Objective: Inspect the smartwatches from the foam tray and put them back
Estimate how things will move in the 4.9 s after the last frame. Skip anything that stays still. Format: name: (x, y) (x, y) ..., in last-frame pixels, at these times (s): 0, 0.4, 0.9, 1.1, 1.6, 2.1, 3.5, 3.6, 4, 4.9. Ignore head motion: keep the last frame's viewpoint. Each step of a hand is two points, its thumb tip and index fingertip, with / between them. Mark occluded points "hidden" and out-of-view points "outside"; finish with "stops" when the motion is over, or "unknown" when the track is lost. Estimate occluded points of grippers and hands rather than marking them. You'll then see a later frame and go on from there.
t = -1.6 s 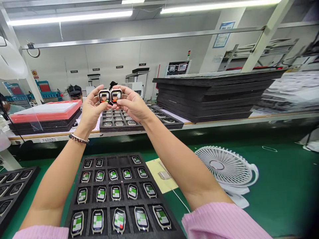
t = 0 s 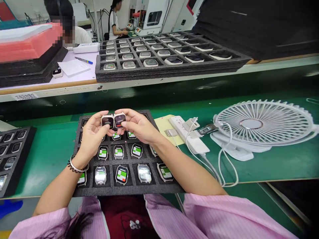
silver square smartwatch: (120, 120) (121, 119) (120, 119) (122, 118) (123, 120) (126, 113) (127, 119) stops
silver square smartwatch: (83, 138) (83, 138) (83, 138) (83, 138) (83, 138) (83, 138) (86, 136) (86, 136) (105, 127) (112, 135)
silver square smartwatch: (145, 117) (145, 117) (145, 117) (145, 117) (145, 117) hidden (143, 118) (144, 116) (127, 131) (126, 131)
left hand: (113, 125)/(107, 113) (112, 124)/(108, 114) (107, 121)/(106, 114) (106, 120)/(105, 113) (108, 121)/(107, 115) (114, 125)/(105, 110) (86, 141)/(86, 134) (87, 140)/(86, 133) (112, 137)/(104, 119) (114, 136)/(112, 128)
right hand: (119, 124)/(116, 114) (120, 126)/(117, 114) (121, 120)/(118, 113) (121, 120)/(119, 112) (119, 122)/(118, 114) (126, 120)/(126, 103) (143, 121)/(142, 117) (142, 121)/(140, 115) (126, 142)/(123, 121) (122, 133)/(122, 126)

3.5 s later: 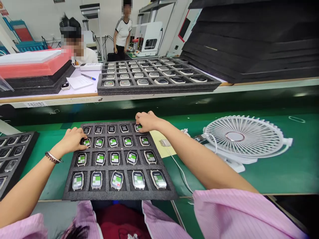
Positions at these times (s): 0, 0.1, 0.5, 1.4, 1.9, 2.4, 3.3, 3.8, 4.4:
silver square smartwatch: (86, 142) (86, 142) (102, 133) (110, 139) (108, 141) (107, 140) hidden hidden (108, 126)
silver square smartwatch: (139, 127) (139, 126) (121, 135) (122, 138) (121, 140) (119, 140) (118, 136) (155, 197) (122, 127)
left hand: (86, 146)/(86, 141) (87, 146)/(86, 139) (109, 141)/(103, 126) (112, 142)/(110, 135) (111, 142)/(109, 138) (112, 143)/(109, 137) outside/(140, 182) (109, 159)/(98, 125) (112, 132)/(106, 118)
right hand: (140, 131)/(138, 128) (138, 131)/(136, 125) (121, 147)/(120, 129) (118, 139)/(119, 134) (118, 143)/(118, 136) (118, 141)/(116, 135) (118, 148)/(115, 130) (152, 203)/(131, 156) (123, 130)/(121, 122)

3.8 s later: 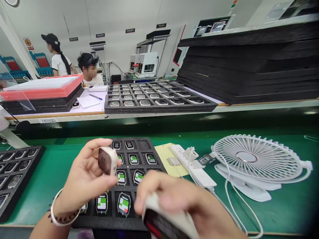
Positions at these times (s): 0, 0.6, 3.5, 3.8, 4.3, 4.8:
silver square smartwatch: (107, 161) (115, 144) (104, 144) (113, 149) (116, 151) (118, 153)
silver square smartwatch: (167, 219) (128, 144) (135, 143) (126, 149) (127, 150) (129, 151)
left hand: (120, 176)/(109, 143) (119, 148)/(113, 135) (97, 143)/(101, 135) (120, 155)/(114, 141) (119, 154)/(116, 143) (119, 155)/(117, 145)
right hand: (165, 223)/(141, 174) (129, 146)/(128, 138) (145, 138)/(135, 135) (125, 152)/(124, 143) (126, 156)/(125, 144) (125, 155)/(126, 146)

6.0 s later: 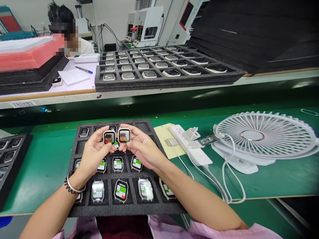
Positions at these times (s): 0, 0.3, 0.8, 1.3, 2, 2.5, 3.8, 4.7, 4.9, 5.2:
silver square smartwatch: (109, 137) (108, 137) (108, 137) (108, 139) (109, 140) (109, 139) (97, 136) hidden hidden hidden
silver square smartwatch: (124, 135) (123, 135) (123, 136) (122, 138) (123, 138) (123, 138) (131, 130) (144, 128) stops
left hand: (115, 143)/(109, 127) (115, 144)/(109, 127) (114, 144)/(109, 128) (113, 142)/(108, 132) (113, 141)/(110, 132) (112, 142)/(109, 131) (103, 144)/(97, 128) (93, 149)/(98, 139) (97, 150)/(100, 141) (99, 147)/(99, 140)
right hand: (125, 145)/(121, 126) (124, 145)/(120, 126) (124, 146)/(120, 127) (123, 141)/(119, 129) (122, 144)/(120, 130) (124, 146)/(120, 130) (129, 140)/(129, 120) (118, 148)/(114, 141) (115, 150)/(115, 142) (116, 148)/(114, 139)

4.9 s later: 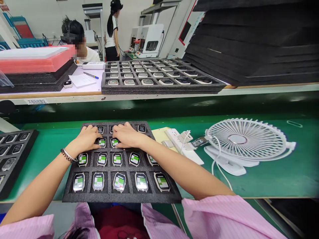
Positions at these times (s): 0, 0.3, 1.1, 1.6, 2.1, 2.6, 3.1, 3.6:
silver square smartwatch: (102, 142) (102, 138) (115, 141) (119, 137) (110, 136) stops
silver square smartwatch: (115, 142) (116, 140) (121, 128) (123, 125) (125, 124) (122, 131) stops
left hand: (99, 146)/(102, 139) (101, 143)/(101, 137) (114, 137)/(112, 130) (116, 129)/(120, 132) (107, 126)/(113, 133) (113, 137)/(110, 132) stops
right hand: (116, 147)/(116, 140) (117, 145)/(115, 137) (116, 133)/(122, 124) (118, 130)/(126, 121) (120, 131)/(126, 119) (120, 134)/(122, 126) (120, 131)/(122, 127) (119, 136)/(120, 126)

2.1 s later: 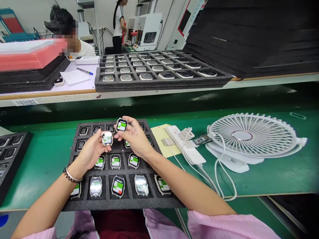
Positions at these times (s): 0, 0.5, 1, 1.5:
silver square smartwatch: (122, 125) (119, 132) stops
left hand: (103, 128)/(110, 134) (109, 140)/(106, 133) stops
right hand: (117, 133)/(123, 119) (117, 136)/(119, 126) (116, 133)/(119, 127) (116, 138)/(116, 127)

